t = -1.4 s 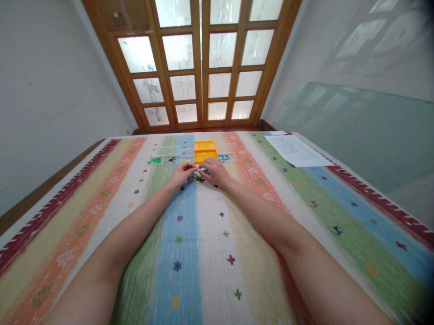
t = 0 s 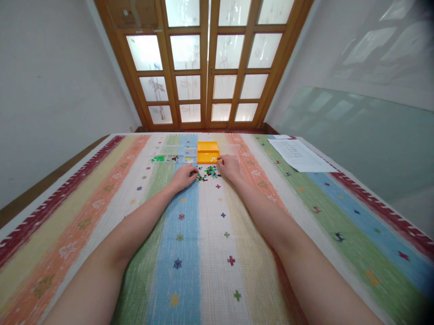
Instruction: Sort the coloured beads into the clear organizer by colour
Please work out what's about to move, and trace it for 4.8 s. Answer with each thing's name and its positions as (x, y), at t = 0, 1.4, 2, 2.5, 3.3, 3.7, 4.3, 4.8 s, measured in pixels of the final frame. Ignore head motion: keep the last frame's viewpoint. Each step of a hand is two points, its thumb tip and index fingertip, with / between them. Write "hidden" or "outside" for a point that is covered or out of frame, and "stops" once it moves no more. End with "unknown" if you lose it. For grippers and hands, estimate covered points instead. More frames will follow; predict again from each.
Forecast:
left hand: (197, 175)/(199, 175) (193, 173)/(196, 170) (198, 177)/(202, 170) (202, 178)/(207, 170) (197, 176)/(202, 172) (195, 175)/(199, 173) (198, 169)/(201, 167) (203, 173)/(208, 171)
right hand: (219, 161)/(218, 160) (227, 160)/(224, 161) (221, 161)/(218, 161) (214, 168)/(209, 168) (214, 169)/(211, 169) (213, 170)/(213, 169) (208, 167)/(208, 167) (206, 167)/(207, 168)

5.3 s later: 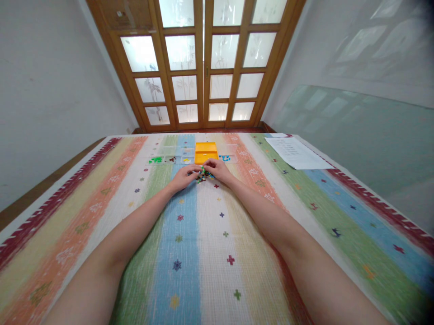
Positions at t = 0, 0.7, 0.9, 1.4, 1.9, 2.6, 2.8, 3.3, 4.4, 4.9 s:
green bead: (202, 169) (159, 159) (158, 159) hidden hidden hidden hidden hidden hidden hidden
green bead: hidden hidden hidden hidden (195, 175) (189, 166) (182, 162) (155, 157) hidden hidden
left hand: (199, 174)/(204, 172) (158, 159)/(159, 155) (160, 158)/(158, 154) (180, 165)/(185, 164) (194, 177)/(197, 178) (189, 170)/(191, 169) (181, 164)/(184, 162) (157, 159)/(155, 153) (170, 161)/(174, 159) (173, 163)/(177, 161)
right hand: (205, 167)/(204, 168) (213, 162)/(211, 162) (214, 162)/(211, 162) (216, 170)/(214, 170) (214, 170)/(213, 170) (214, 169)/(213, 170) (214, 169)/(214, 170) (214, 169)/(214, 170) (216, 177)/(214, 177) (217, 177)/(215, 176)

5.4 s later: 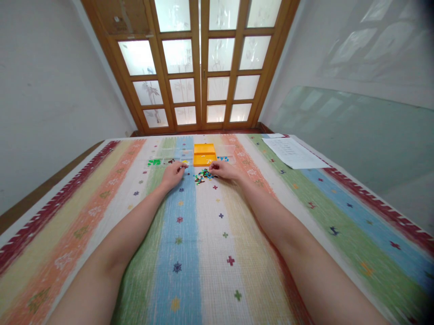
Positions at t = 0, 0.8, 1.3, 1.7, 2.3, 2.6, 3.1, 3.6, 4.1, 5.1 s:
left hand: (184, 169)/(189, 168) (197, 173)/(198, 175) (197, 175)/(200, 176) (196, 175)/(200, 174) (196, 175)/(201, 175) (190, 170)/(195, 167) (184, 169)/(187, 163) (205, 186)/(212, 183) (205, 186)/(211, 182) (207, 188)/(211, 190)
right hand: (210, 172)/(210, 173) (200, 173)/(202, 176) (202, 173)/(202, 175) (202, 173)/(202, 175) (202, 172)/(202, 174) (204, 169)/(203, 172) (208, 167)/(207, 170) stops

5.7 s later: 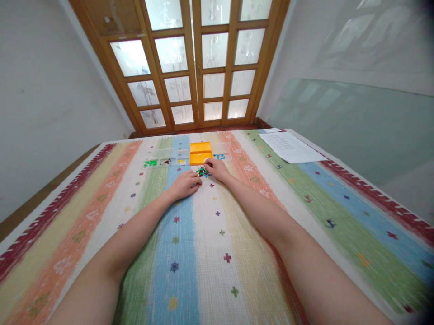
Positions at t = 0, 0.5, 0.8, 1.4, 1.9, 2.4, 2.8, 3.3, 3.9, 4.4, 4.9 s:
yellow bead: (201, 181) (202, 180) (190, 167) (184, 161) hidden hidden hidden hidden hidden hidden hidden
yellow bead: hidden hidden hidden hidden hidden hidden hidden hidden (211, 180) (209, 179) (181, 161)
left hand: (199, 186)/(202, 186) (200, 183)/(203, 184) (189, 171)/(192, 170) (184, 162)/(185, 161) (206, 176)/(210, 175) (208, 178)/(209, 177) (203, 176)/(205, 177) (212, 185)/(215, 186) (211, 184)/(211, 184) (209, 182)/(210, 182) (184, 161)/(185, 161)
right hand: (205, 165)/(205, 168) (206, 165)/(205, 168) (206, 165)/(206, 168) (207, 165)/(207, 168) (212, 161)/(211, 164) stops

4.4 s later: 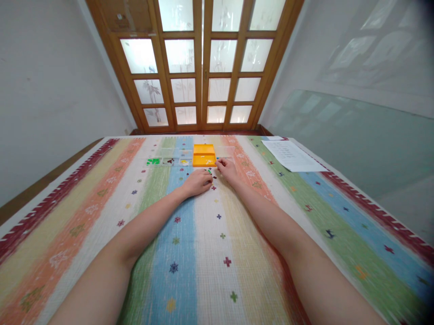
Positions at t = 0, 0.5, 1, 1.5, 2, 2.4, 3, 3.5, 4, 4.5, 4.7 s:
yellow bead: (211, 181) (184, 161) hidden hidden hidden hidden hidden hidden hidden hidden hidden
left hand: (211, 184)/(211, 185) (187, 161)/(188, 162) (194, 167)/(195, 167) (205, 178)/(208, 177) (203, 178)/(205, 178) (205, 178)/(208, 177) (205, 178)/(206, 178) (203, 175)/(203, 177) (204, 179)/(205, 179) (206, 182)/(207, 183) (200, 172)/(201, 173)
right hand: (217, 163)/(216, 165) (216, 163)/(216, 166) (216, 164)/(215, 166) (213, 169)/(212, 170) (213, 174)/(208, 175) (211, 175)/(208, 176) (210, 175)/(210, 176) (208, 175)/(209, 176) (210, 172)/(210, 173) stops

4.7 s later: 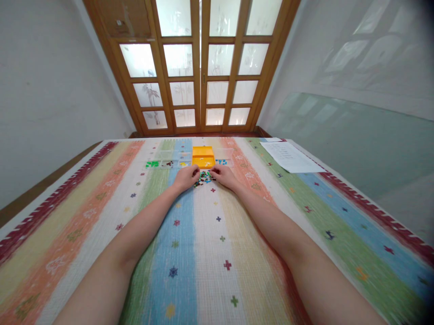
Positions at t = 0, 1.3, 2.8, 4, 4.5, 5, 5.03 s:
yellow bead: hidden hidden (203, 177) (183, 162) hidden hidden hidden
left hand: (199, 174)/(200, 175) (205, 179)/(207, 180) (202, 180)/(203, 181) (183, 162)/(183, 161) (186, 165)/(188, 162) (206, 180)/(212, 179) (206, 180)/(212, 179)

